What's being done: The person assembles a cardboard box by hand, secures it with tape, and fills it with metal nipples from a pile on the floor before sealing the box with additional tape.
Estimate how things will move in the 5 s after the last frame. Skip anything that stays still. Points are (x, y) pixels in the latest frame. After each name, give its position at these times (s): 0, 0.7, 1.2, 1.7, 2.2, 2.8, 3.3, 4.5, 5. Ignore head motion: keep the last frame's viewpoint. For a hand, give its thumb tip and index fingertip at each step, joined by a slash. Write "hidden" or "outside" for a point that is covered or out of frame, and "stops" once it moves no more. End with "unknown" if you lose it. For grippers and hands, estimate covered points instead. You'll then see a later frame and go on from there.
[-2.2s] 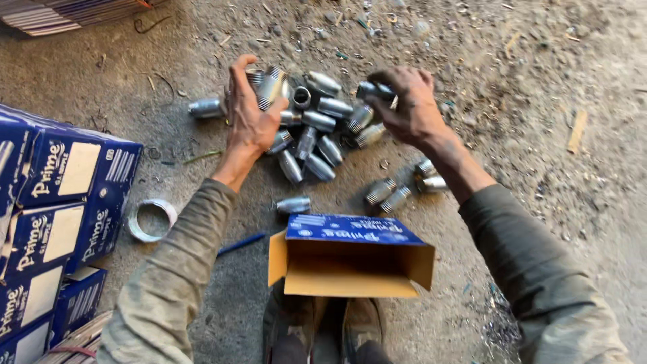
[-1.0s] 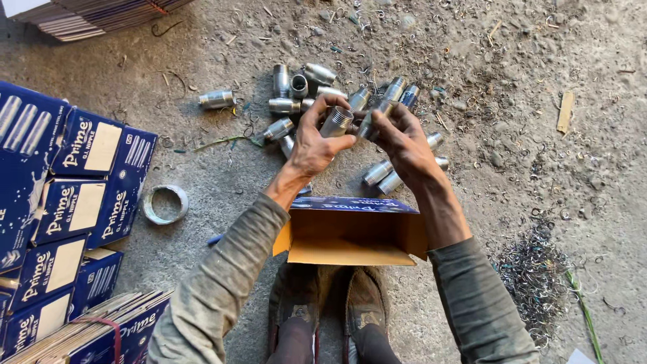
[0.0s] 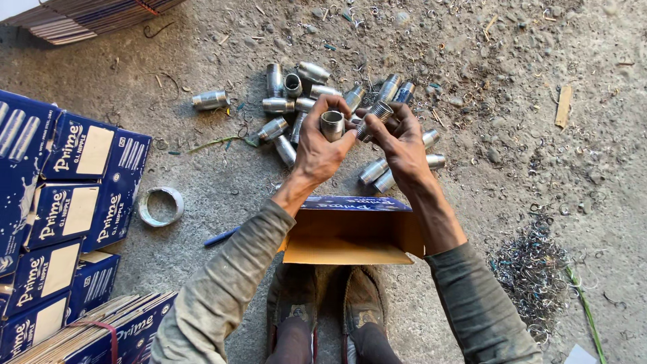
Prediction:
threaded metal nipple: (333, 124) (326, 128) (377, 146) (367, 239) hidden hidden hidden hidden hidden
threaded metal nipple: (375, 119) (379, 128) (396, 149) (369, 223) hidden hidden hidden hidden hidden
pair of threaded metal nipples: (431, 150) (431, 150) (431, 150) (431, 150) (431, 150) (431, 150) (419, 154) (454, 185) (398, 190)
threaded metal nipple: (386, 180) (386, 180) (386, 180) (386, 180) (386, 180) (386, 180) (386, 180) (375, 178) (370, 203)
left hand: (353, 134)/(350, 113) (348, 135)/(342, 115) (354, 138)/(346, 126) (348, 257)/(354, 199) (348, 253)/(341, 207) (372, 245)/(357, 225) (374, 243)/(357, 234) (377, 155)/(381, 136) (378, 157)/(354, 159)
right hand: (369, 120)/(376, 108) (362, 127)/(365, 114) (383, 152)/(385, 129) (371, 257)/(361, 217) (391, 231)/(394, 228) (387, 226)/(391, 227) (428, 177)/(412, 138) (445, 182)/(450, 157) (374, 223)/(377, 176)

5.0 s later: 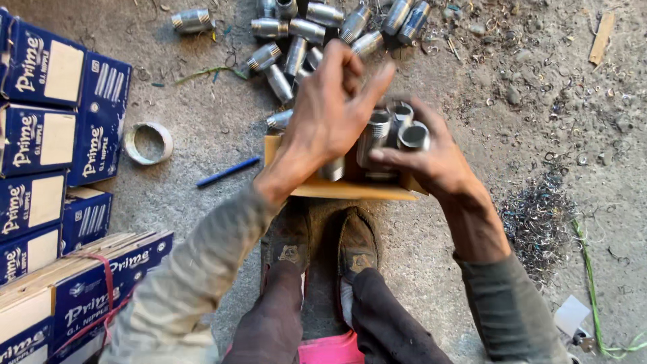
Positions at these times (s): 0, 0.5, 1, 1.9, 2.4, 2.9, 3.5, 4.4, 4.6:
threaded metal nipple: (280, 120) (280, 120) (280, 120) (280, 120) (281, 122) (282, 123) (251, 94) (366, 73) (359, 83)
threaded metal nipple: (312, 89) (312, 89) (312, 89) (312, 89) (312, 89) (312, 89) (306, 92) (380, 99) (387, 92)
left hand: (387, 76)/(358, 81) (312, 170)/(320, 140) (309, 177)/(313, 139) (326, 175)/(322, 170) (278, 103)/(290, 107) (270, 142)/(270, 117) (250, 94)/(245, 83) (286, 77)/(275, 81) (288, 107)/(270, 70)
right hand: (378, 158)/(384, 107) (338, 182)/(340, 166) (347, 172)/(355, 166) (393, 172)/(393, 172) (308, 181)/(305, 168) (296, 168)/(296, 163) (316, 101)/(323, 83) (348, 79)/(355, 50) (353, 107)/(364, 68)

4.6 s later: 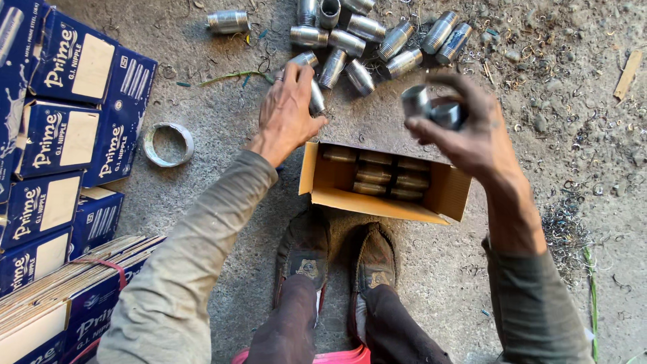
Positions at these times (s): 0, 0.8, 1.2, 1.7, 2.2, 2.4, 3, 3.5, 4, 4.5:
threaded metal nipple: (314, 97) (296, 84) (293, 93) (278, 87) hidden hidden hidden hidden hidden hidden
threaded metal nipple: (360, 78) (360, 78) (360, 78) (360, 78) (356, 73) (389, 76) (424, 136) (435, 194) hidden hidden
threaded metal nipple: (304, 61) (304, 61) (304, 61) (304, 61) (303, 64) (305, 58) (398, 120) (417, 204) hidden hidden
left hand: (321, 115)/(309, 76) (313, 105)/(279, 68) (309, 114)/(274, 76) (253, 66)/(268, 69) (301, 85)/(290, 68) (309, 70)/(302, 72) (372, 62)/(384, 57) (382, 180)/(384, 169) (389, 178)/(377, 171) (402, 191)/(384, 195)
right hand: (409, 126)/(423, 87) (345, 179)/(333, 164) (340, 165)/(352, 176) (337, 174)/(356, 185) (358, 80)/(366, 65) (391, 71)/(387, 57) (406, 133)/(397, 96) (421, 224)/(420, 168) (445, 193)/(444, 170) (445, 56)/(478, 23)

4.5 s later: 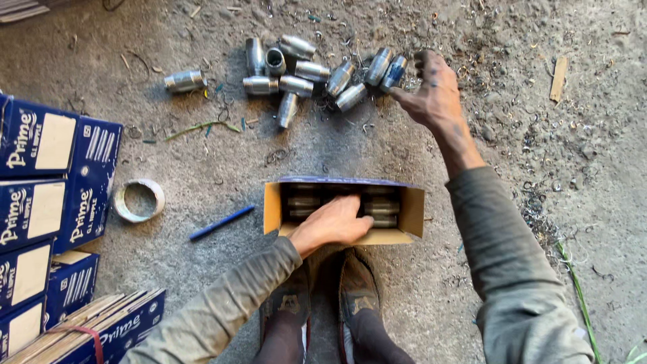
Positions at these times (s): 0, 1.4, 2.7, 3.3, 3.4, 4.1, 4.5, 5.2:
threaded metal nipple: (287, 109) (287, 109) (287, 109) (287, 109) (287, 109) (283, 99) (339, 118) (314, 187)
threaded metal nipple: (312, 72) (312, 72) (312, 72) (312, 72) (312, 72) (328, 73) (327, 132) (345, 194)
left hand: (366, 218)/(352, 222) (361, 119)/(370, 54) (310, 222)/(309, 214) (319, 212)/(318, 197) (299, 155)/(285, 146) (291, 95)/(281, 100) (280, 96)/(288, 110) (263, 166)/(265, 142)
right hand: (387, 89)/(410, 59) (374, 206)/(342, 174) (391, 206)/(395, 186) (390, 159)/(396, 145) (361, 111)/(367, 98) (327, 88)/(323, 63) (328, 131)/(323, 101) (307, 218)/(304, 170)

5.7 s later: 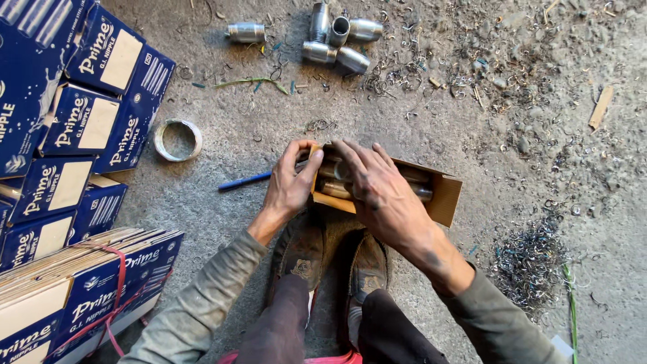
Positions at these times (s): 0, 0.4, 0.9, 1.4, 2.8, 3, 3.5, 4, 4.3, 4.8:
threaded metal nipple: (318, 22) (318, 22) (318, 22) (318, 22) (318, 22) (318, 22) (318, 22) (318, 22) (317, 16) (380, 58)
threaded metal nipple: (246, 33) (246, 33) (246, 33) (246, 33) (246, 33) (246, 33) (246, 33) (246, 33) (253, 34) (353, 77)
left hand: (322, 151)/(318, 144) (317, 147)/(315, 143) (315, 73)/(318, 27) (325, 58)/(348, 26) (366, 153)/(348, 114) (352, 162)/(342, 139) (390, 190)/(395, 166) (257, 43)/(252, 19) (257, 42)/(250, 24) (334, 61)/(336, 64)
right hand: (363, 193)/(337, 141) (353, 195)/(332, 141) (362, 73)/(365, 51) (362, 36)/(365, 30) (390, 198)/(411, 149) (388, 198)/(391, 164) (440, 169)/(449, 159) (385, 73)/(399, 54) (304, 25)/outside (344, 91)/(351, 60)

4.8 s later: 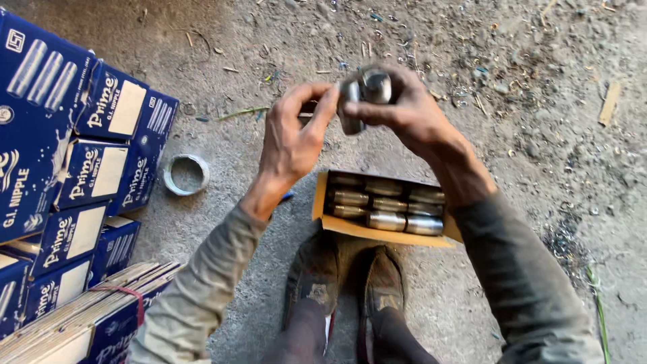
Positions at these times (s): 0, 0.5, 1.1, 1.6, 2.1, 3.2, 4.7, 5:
blue cardboard box: (384, 207) (392, 209) (383, 200) (384, 190) (379, 185) (389, 193) (394, 175) (404, 174)
threaded metal nipple: (376, 86) (352, 200) hidden hidden hidden hidden hidden hidden
left hand: (332, 95)/(333, 95) (323, 191)/(316, 188) (324, 187)/(314, 201) (353, 138)/(338, 145) (354, 152)/(366, 93) (359, 213)/(400, 159) (414, 191)/(420, 152) (416, 182)/(387, 124)
right hand: (343, 121)/(348, 89) (350, 216)/(343, 187) (438, 212)/(440, 229) (412, 238)/(408, 249) (394, 215)/(447, 181) (393, 217)/(403, 198) (414, 221)/(427, 206) (414, 227)/(424, 210)

